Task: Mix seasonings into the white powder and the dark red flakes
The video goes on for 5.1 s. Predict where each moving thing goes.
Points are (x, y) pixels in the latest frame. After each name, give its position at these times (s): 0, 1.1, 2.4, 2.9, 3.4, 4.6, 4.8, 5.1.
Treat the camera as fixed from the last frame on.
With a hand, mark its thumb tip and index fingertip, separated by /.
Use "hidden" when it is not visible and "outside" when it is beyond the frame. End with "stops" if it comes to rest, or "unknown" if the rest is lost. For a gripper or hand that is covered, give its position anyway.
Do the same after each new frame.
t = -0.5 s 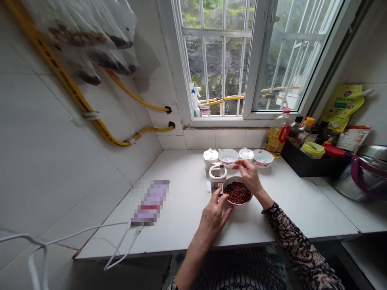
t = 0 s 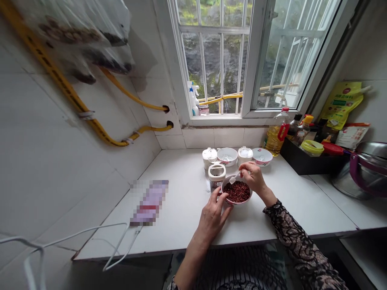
small white plastic spoon: (236, 177) (234, 182) (232, 184) (235, 180) (234, 181) (232, 185) (233, 182) (233, 182)
right hand: (242, 170)/(237, 173) (242, 173)/(238, 174) (238, 176)/(233, 179) (243, 172)/(239, 173) (243, 172)/(239, 172) (238, 177)/(233, 180) (241, 173)/(237, 175) (242, 173)/(238, 174)

